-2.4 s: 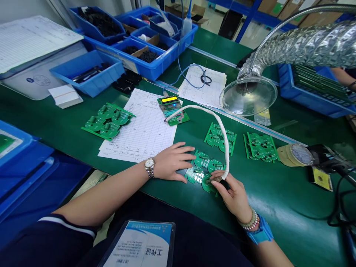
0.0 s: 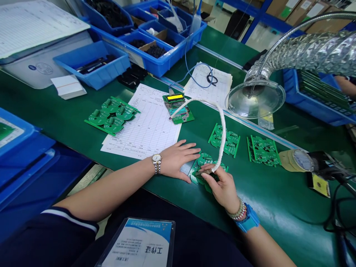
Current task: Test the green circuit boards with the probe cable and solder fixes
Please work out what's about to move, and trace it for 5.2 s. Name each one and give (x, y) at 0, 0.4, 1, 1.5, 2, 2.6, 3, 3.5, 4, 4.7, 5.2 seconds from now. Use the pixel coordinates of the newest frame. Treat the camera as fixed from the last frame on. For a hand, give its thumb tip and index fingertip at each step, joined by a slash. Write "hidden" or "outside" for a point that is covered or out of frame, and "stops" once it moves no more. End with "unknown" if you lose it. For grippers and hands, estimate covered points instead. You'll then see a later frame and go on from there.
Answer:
white probe cable: (214, 105) (212, 103) (211, 102) (211, 104) (211, 104) (210, 104) (218, 106) (217, 123) stops
green circuit board panel: (207, 171) (207, 171) (207, 171) (207, 171) (207, 171) (207, 171) (207, 171) (207, 171) (220, 190) (226, 187) (226, 187)
soldering iron: (337, 169) (337, 169) (337, 169) (337, 169) (337, 169) (337, 169) (337, 169) (337, 169) (350, 185) outside (268, 252)
right hand: (203, 174)/(202, 173) (201, 174)/(201, 174) (200, 173)/(200, 174) (200, 173)/(200, 173) (199, 173)/(200, 173) (200, 173)/(200, 174) (224, 166)/(223, 160) (351, 195)/(351, 191) (355, 181)/(347, 182) (336, 225)/(350, 217) (243, 229)/(246, 224)

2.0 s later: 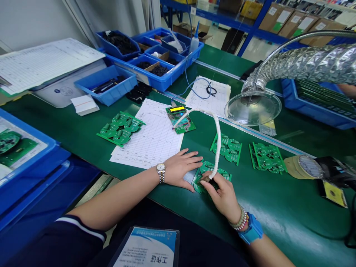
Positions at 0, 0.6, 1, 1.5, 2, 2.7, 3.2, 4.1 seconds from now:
white probe cable: (211, 113) (211, 113) (218, 115) (218, 131) stops
green circuit board panel: (209, 177) (209, 177) (209, 177) (209, 177) (221, 197) (227, 194) stops
soldering iron: (347, 177) (347, 177) (347, 177) (347, 177) outside outside outside (273, 261)
right hand: (203, 181)/(203, 182) (203, 181)/(204, 182) (227, 174)/(225, 167) outside outside (354, 238)/outside (251, 242)/(253, 236) (246, 239)/(245, 229)

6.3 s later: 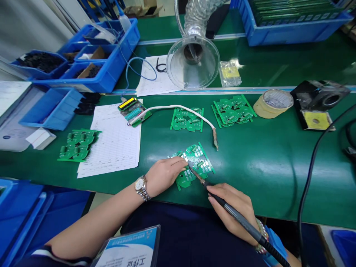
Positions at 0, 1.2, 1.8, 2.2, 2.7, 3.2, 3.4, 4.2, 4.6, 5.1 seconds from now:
soldering iron: (233, 211) (233, 210) (232, 211) (232, 212) (233, 211) (232, 209) (232, 209) (232, 211) (231, 214) (244, 208)
left hand: (187, 167)/(188, 165) (184, 166)/(188, 165) (186, 167)/(187, 165) (186, 168)/(187, 166) (185, 167)/(186, 166) (185, 168)/(185, 168) (185, 169)/(186, 168) (186, 169)/(186, 167) (186, 169)/(185, 168) (181, 169)/(177, 154)
right hand: (214, 199)/(206, 190) (217, 199)/(208, 191) (213, 198)/(207, 191) (213, 199)/(207, 191) (214, 199)/(207, 191) (214, 199)/(207, 190) (214, 199)/(207, 190) (214, 199)/(205, 192) (214, 200)/(204, 193) (228, 196)/(226, 186)

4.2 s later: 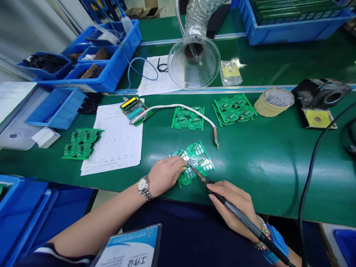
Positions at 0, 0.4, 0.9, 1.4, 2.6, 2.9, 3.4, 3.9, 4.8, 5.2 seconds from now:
green circuit board panel: (191, 163) (191, 163) (190, 163) (205, 184) (194, 156) (193, 156) (194, 161) (187, 161) stops
soldering iron: (233, 208) (232, 210) (245, 205) (250, 199) (234, 191) (230, 193) (227, 191) (247, 179) (247, 182) (215, 192)
thin solder wire: hidden hidden hidden hidden hidden hidden hidden hidden (147, 122) (136, 142)
left hand: (187, 167)/(187, 165) (187, 167)/(186, 166) (182, 167)/(178, 153) (178, 190)/(185, 188) (183, 170)/(183, 171) (186, 173)/(185, 176) (184, 170)/(184, 168) (185, 166)/(183, 163) (169, 155)/(180, 160) (157, 161)/(170, 171)
right hand: (214, 196)/(206, 189) (214, 197)/(205, 190) (228, 193)/(226, 183) (226, 183)/(233, 171) (213, 174)/(216, 170) (212, 173)/(214, 169) (207, 174)/(211, 165) (225, 166)/(230, 158) (226, 167)/(228, 165) (197, 180)/(196, 176)

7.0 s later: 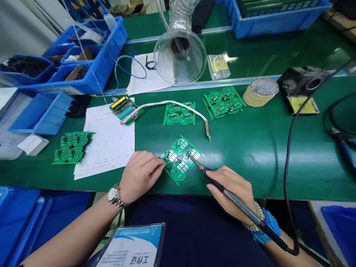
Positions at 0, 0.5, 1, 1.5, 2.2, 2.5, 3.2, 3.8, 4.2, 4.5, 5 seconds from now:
soldering iron: (229, 194) (222, 194) (222, 192) (222, 190) (224, 189) (224, 189) (230, 185) (211, 164) (204, 166) (212, 173) (215, 195)
thin solder wire: (132, 148) (132, 146) (132, 147) (133, 147) (135, 149) (136, 148) (155, 119) stops
left hand: (164, 163)/(163, 165) (166, 162)/(165, 164) (165, 161)/(164, 164) (167, 162)/(166, 164) (167, 162)/(166, 164) (169, 162)/(168, 164) (164, 164)/(158, 152) (162, 157)/(155, 150) (162, 161)/(162, 151) (171, 162)/(174, 157) (169, 161)/(172, 159)
right hand: (211, 184)/(205, 175) (204, 186)/(196, 177) (204, 185)/(196, 176) (205, 184)/(196, 176) (206, 183)/(197, 176) (205, 184)/(197, 175) (209, 176)/(202, 168) (202, 163)/(196, 151) (198, 166)/(190, 154) (202, 168)/(195, 159) (197, 185)/(190, 176)

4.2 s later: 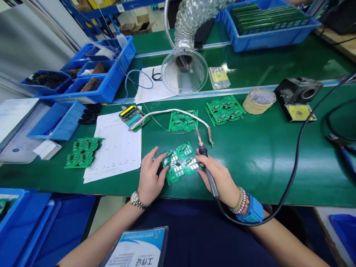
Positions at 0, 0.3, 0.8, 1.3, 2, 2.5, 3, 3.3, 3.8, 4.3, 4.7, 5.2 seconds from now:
green circuit board panel: (180, 162) (181, 162) (181, 162) (181, 162) (181, 162) (181, 162) (181, 162) (181, 162) (181, 162) (181, 162) (181, 163) (181, 172)
soldering iron: (208, 171) (215, 177) (219, 198) (217, 198) (218, 197) (218, 196) (217, 196) (217, 196) (225, 195) (205, 179) (206, 179) (223, 178)
left hand: (168, 166)/(168, 156) (176, 166)/(179, 162) (175, 165)/(177, 163) (174, 165)/(178, 163) (174, 164)/(179, 162) (175, 165)/(180, 163) (174, 166)/(179, 163) (174, 166)/(180, 164) (175, 166)/(179, 164) (175, 167)/(179, 164) (168, 166)/(162, 153) (167, 176)/(163, 167)
right hand: (202, 170)/(194, 158) (205, 173)/(199, 163) (202, 189)/(195, 180) (200, 189)/(192, 179) (200, 188)/(193, 178) (201, 188)/(193, 177) (201, 190)/(193, 177) (201, 189)/(194, 177) (206, 184)/(202, 174) (202, 175)/(191, 166) (204, 175)/(192, 166) (207, 175)/(209, 161)

